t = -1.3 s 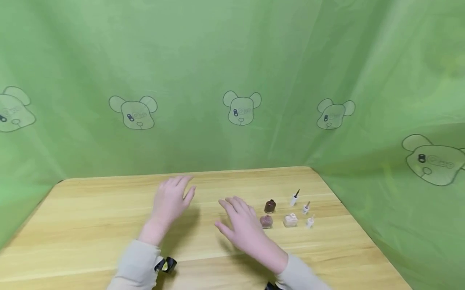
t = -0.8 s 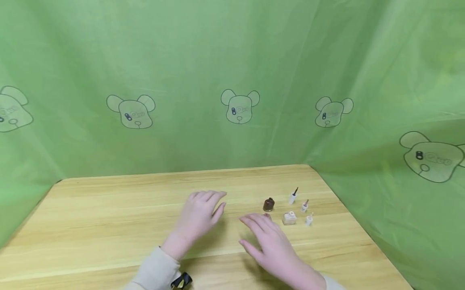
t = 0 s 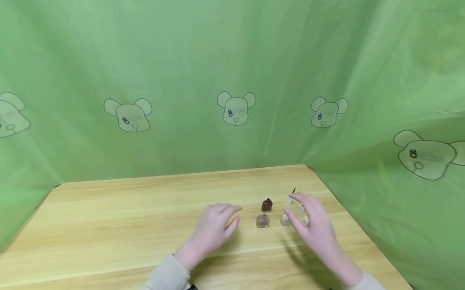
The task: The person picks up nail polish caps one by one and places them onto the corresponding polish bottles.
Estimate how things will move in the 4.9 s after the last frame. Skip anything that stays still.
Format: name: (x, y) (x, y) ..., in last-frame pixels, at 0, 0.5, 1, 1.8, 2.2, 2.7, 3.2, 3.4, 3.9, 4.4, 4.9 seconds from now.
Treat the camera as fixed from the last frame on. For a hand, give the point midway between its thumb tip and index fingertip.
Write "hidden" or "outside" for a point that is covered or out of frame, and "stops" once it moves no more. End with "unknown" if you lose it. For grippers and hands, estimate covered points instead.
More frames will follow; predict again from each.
pale pink nail polish bottle: (285, 220) (285, 220) (285, 220) (285, 220) (285, 220) (285, 220) (285, 220) (289, 218) (291, 221) (294, 225) (297, 227)
left hand: (252, 211) (268, 213) (303, 226) (313, 223) (306, 217) (303, 214) (301, 215) (300, 215) (302, 219) (306, 222) (309, 225)
right hand: (298, 202) (324, 188) (344, 181) (341, 203) (330, 213) (323, 218) (322, 221) (321, 221) stops

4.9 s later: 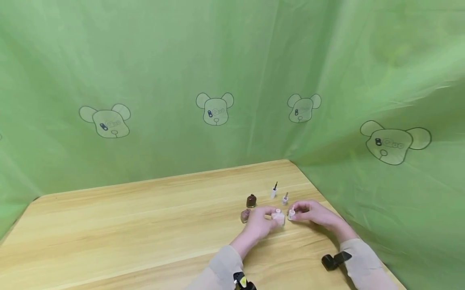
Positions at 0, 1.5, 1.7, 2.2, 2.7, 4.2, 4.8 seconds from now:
pale pink nail polish bottle: (278, 218) (239, 224) (234, 225) (217, 228) (206, 226) (203, 223) (205, 226)
white cap with pale pink brush: (291, 213) (278, 222) (272, 223) (258, 224) (237, 220) (219, 211) (218, 214)
left hand: (291, 216) (251, 224) (245, 225) (231, 228) (220, 225) (218, 222) (220, 225)
right hand: (301, 215) (289, 223) (283, 224) (268, 225) (249, 222) (229, 212) (229, 215)

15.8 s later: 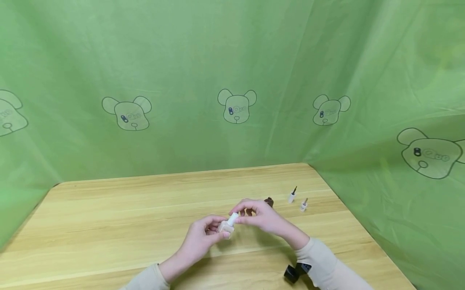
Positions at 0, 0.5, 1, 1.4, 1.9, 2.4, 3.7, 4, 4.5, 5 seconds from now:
pale pink nail polish bottle: (226, 228) (228, 229) (228, 231) (228, 229) (218, 216) (197, 199) (160, 192) (157, 191) (152, 192) (149, 194)
white cap with pale pink brush: (232, 218) (233, 219) (232, 222) (233, 220) (222, 208) (200, 191) (160, 184) (155, 184) (150, 185) (148, 187)
left hand: (240, 227) (241, 228) (241, 231) (240, 229) (231, 215) (211, 198) (174, 188) (170, 189) (165, 191) (163, 193)
right hand: (244, 217) (244, 218) (246, 220) (245, 218) (252, 206) (271, 189) (316, 179) (321, 180) (325, 184) (322, 192)

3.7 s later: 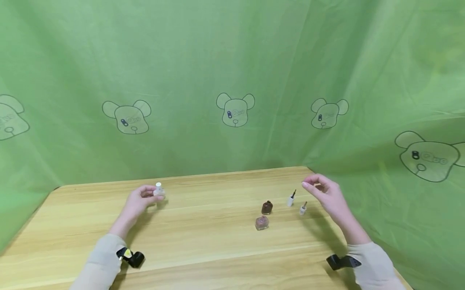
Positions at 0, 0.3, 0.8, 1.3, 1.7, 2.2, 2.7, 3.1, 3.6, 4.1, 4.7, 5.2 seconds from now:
pale pink nail polish bottle: (159, 194) (155, 194) (150, 194) stops
white cap with pale pink brush: (158, 187) (154, 186) (149, 187) stops
left hand: (173, 191) (169, 192) (164, 194) (162, 196) (161, 197) (160, 195) (155, 207) (171, 213) (198, 215) (221, 211) (241, 214) (262, 219)
right hand: (314, 182) (320, 183) (324, 187) (321, 195) (320, 199) (317, 203) (315, 206) (315, 207) stops

